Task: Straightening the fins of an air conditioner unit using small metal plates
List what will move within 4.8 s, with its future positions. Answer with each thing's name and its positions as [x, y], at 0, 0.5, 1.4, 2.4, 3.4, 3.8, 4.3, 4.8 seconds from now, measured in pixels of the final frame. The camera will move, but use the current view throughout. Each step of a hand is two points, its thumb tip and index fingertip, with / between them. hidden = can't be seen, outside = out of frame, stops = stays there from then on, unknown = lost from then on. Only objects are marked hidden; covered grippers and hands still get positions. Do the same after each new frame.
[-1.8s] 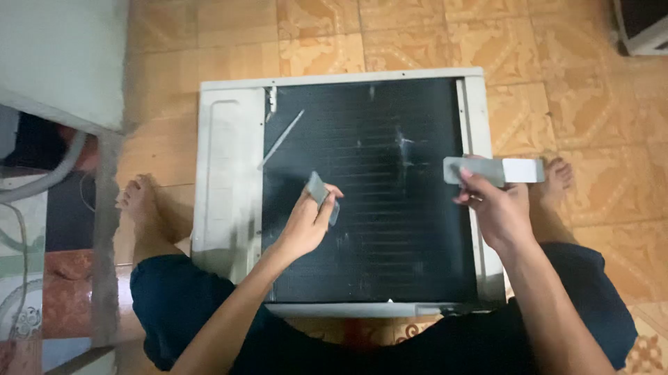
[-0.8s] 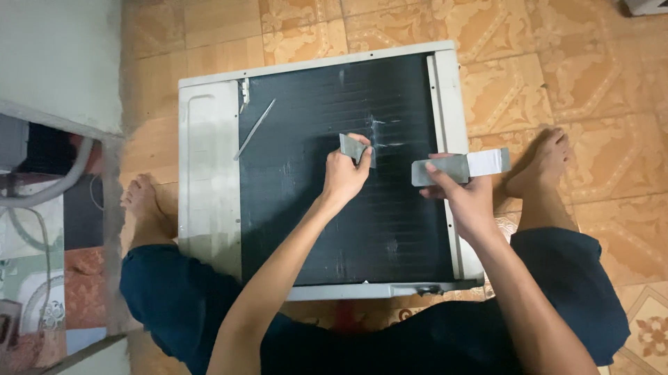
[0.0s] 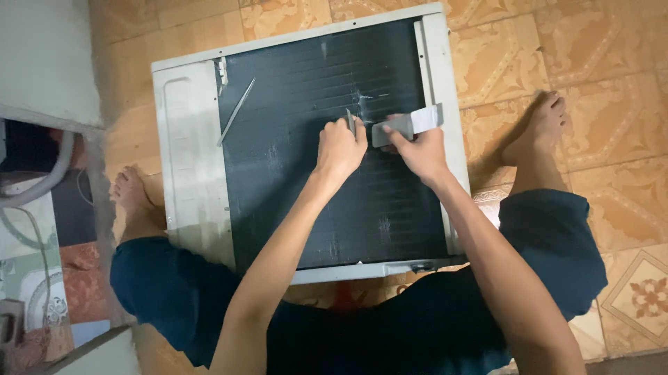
grey bent metal plate: [353, 126] [349, 127] [354, 127] [356, 134] [358, 131] [356, 133] [355, 121] [352, 104]
bent metal plate with white label: [407, 125] [395, 125] [391, 128] [399, 129] [390, 131] [406, 125] [419, 117] [405, 121]
left hand: [355, 121]/[358, 138] [354, 122]/[355, 137] [358, 127]/[357, 144] [357, 131]/[356, 150] [362, 130]/[362, 150] [360, 132]/[360, 152] [362, 110]/[360, 131] [356, 103]/[354, 114]
right hand: [384, 133]/[391, 117] [378, 133]/[391, 120] [373, 134]/[375, 145] [385, 139]/[387, 121] [372, 139]/[381, 148] [395, 133]/[394, 124] [403, 119]/[402, 115] [388, 131]/[384, 119]

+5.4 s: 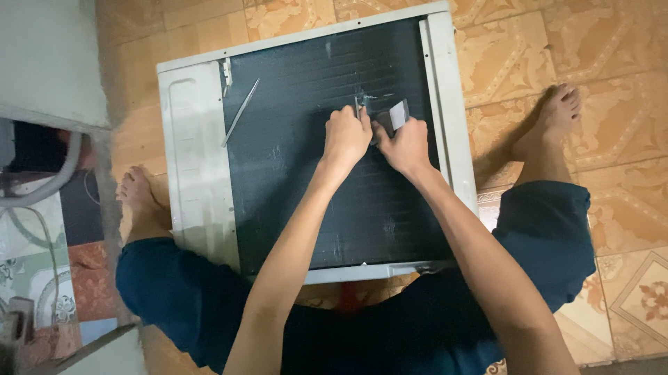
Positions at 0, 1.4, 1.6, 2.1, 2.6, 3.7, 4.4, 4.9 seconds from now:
grey bent metal plate: [358, 109] [355, 89] [356, 90] [354, 92] [356, 94] [355, 81] [345, 77] [350, 75]
bent metal plate with white label: [391, 118] [391, 113] [388, 108] [390, 105] [397, 107] [381, 91] stops
left hand: [362, 111]/[364, 129] [357, 95]/[355, 106] [359, 96]/[359, 107] [359, 97]/[359, 108] [354, 98]/[355, 109] [353, 88]/[351, 93] [350, 84]/[348, 93] [353, 83]/[348, 89]
right hand: [371, 126]/[384, 133] [375, 121]/[377, 116] [372, 117]/[377, 128] [371, 111]/[372, 120] [375, 114]/[375, 112] [367, 102]/[382, 104] [366, 98]/[371, 105] [358, 97]/[370, 102]

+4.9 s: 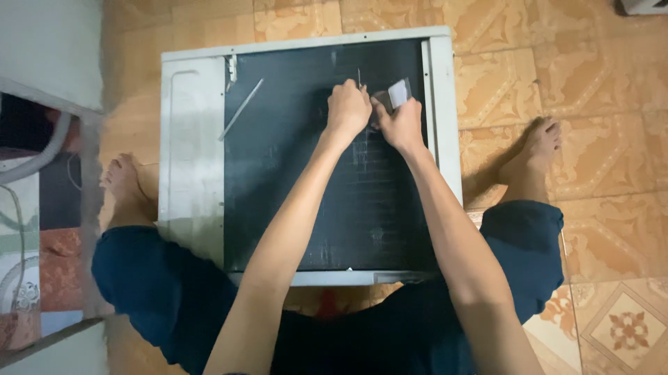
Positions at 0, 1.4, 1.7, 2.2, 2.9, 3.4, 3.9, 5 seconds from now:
grey bent metal plate: [360, 81] [359, 84] [360, 83] [355, 87] [365, 92] [367, 96] [283, 137] [273, 177]
bent metal plate with white label: [389, 98] [387, 95] [381, 88] [390, 94] [393, 100] [405, 103] [398, 108] [329, 166]
left hand: [362, 89]/[356, 95] [360, 90]/[358, 99] [361, 91]/[357, 100] [359, 93]/[356, 102] [364, 103]/[361, 105] [362, 105]/[361, 108] [281, 136]/[292, 113] [234, 137]/[233, 123]
right hand: [367, 101]/[377, 108] [372, 100]/[386, 109] [366, 99]/[384, 107] [370, 102]/[372, 105] [371, 106]/[385, 116] [385, 107]/[387, 103] [387, 113]/[400, 88] [339, 196]/[340, 167]

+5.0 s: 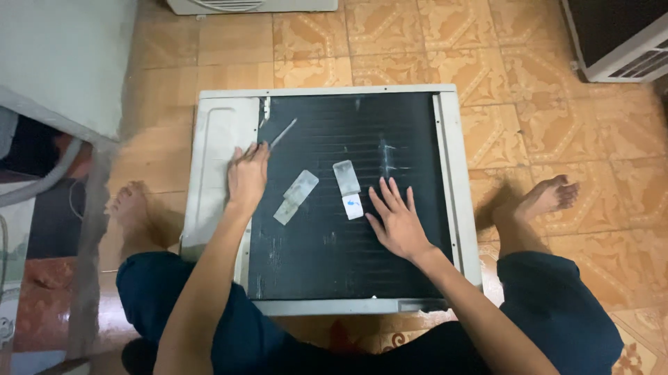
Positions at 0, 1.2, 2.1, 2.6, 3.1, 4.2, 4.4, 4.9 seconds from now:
metal tweezers: [276, 141] [430, 200] [419, 194] [405, 195] [401, 186] [402, 195] stops
left hand: [266, 156]/[266, 144] [365, 234]/[365, 192] stops
right hand: [368, 216]/[370, 190] [415, 186]/[416, 182] [403, 174]/[404, 171] [395, 176]/[400, 171] [397, 169]/[399, 166] [395, 175]/[398, 171] stops

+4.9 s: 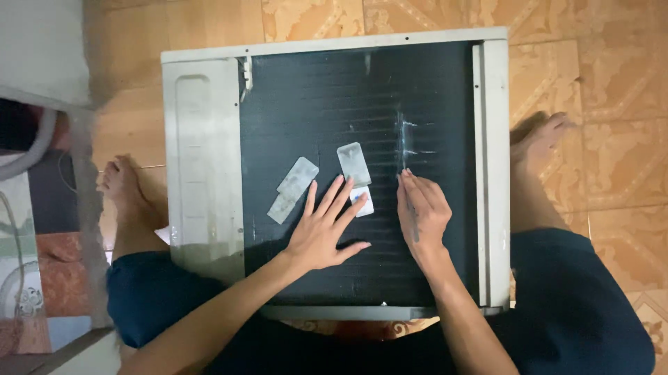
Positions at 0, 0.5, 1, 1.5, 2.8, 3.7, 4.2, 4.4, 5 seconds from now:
metal tweezers: [409, 198] [412, 206] [412, 203] [434, 215] [426, 216] [422, 211] [428, 219] [397, 229] [333, 215]
left hand: [369, 244]/[368, 195] [368, 245]/[367, 197] [368, 246]/[368, 197] [369, 243]/[367, 195] [368, 241]/[367, 194] [367, 242]/[368, 194] [368, 229]/[363, 189] [363, 227]/[363, 209] [325, 229]/[321, 232]
right hand: [400, 175]/[406, 170] [402, 181]/[406, 177] [402, 178]/[406, 178] [416, 189]/[422, 187] [413, 192]/[416, 193] [409, 187]/[416, 184] [413, 192]/[417, 190] [381, 222]/[392, 198] [353, 223]/[375, 207]

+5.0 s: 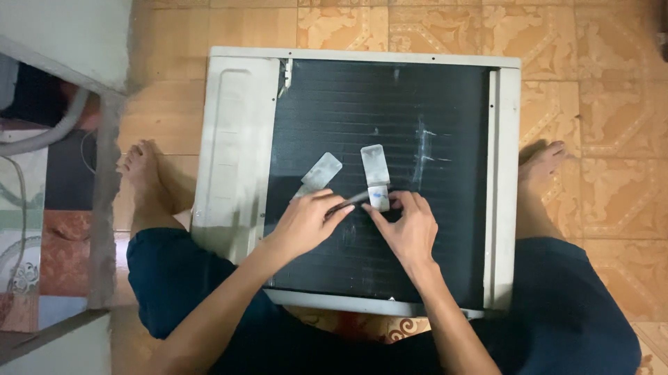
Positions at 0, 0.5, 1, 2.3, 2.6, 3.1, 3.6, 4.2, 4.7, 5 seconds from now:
metal tweezers: [353, 200] [433, 184] [468, 137] [459, 137] [458, 137] [455, 145] [453, 146] [451, 146] [365, 155] [324, 127]
left hand: [347, 208]/[342, 213] [369, 222]/[368, 212] [367, 236]/[369, 191] [367, 233]/[369, 190] [367, 236]/[370, 193] [368, 235]/[370, 190] [367, 234]/[369, 192] [367, 234]/[370, 191] [363, 194]/[360, 183] [312, 156]/[309, 152]
right hand: [370, 210]/[391, 197] [437, 162]/[436, 151] [441, 128]/[441, 121] [428, 126]/[432, 124] [426, 127]/[429, 125] [427, 126]/[428, 129] [429, 124]/[424, 134] [427, 122]/[426, 128] [366, 154]/[361, 140] [359, 172]/[385, 161]

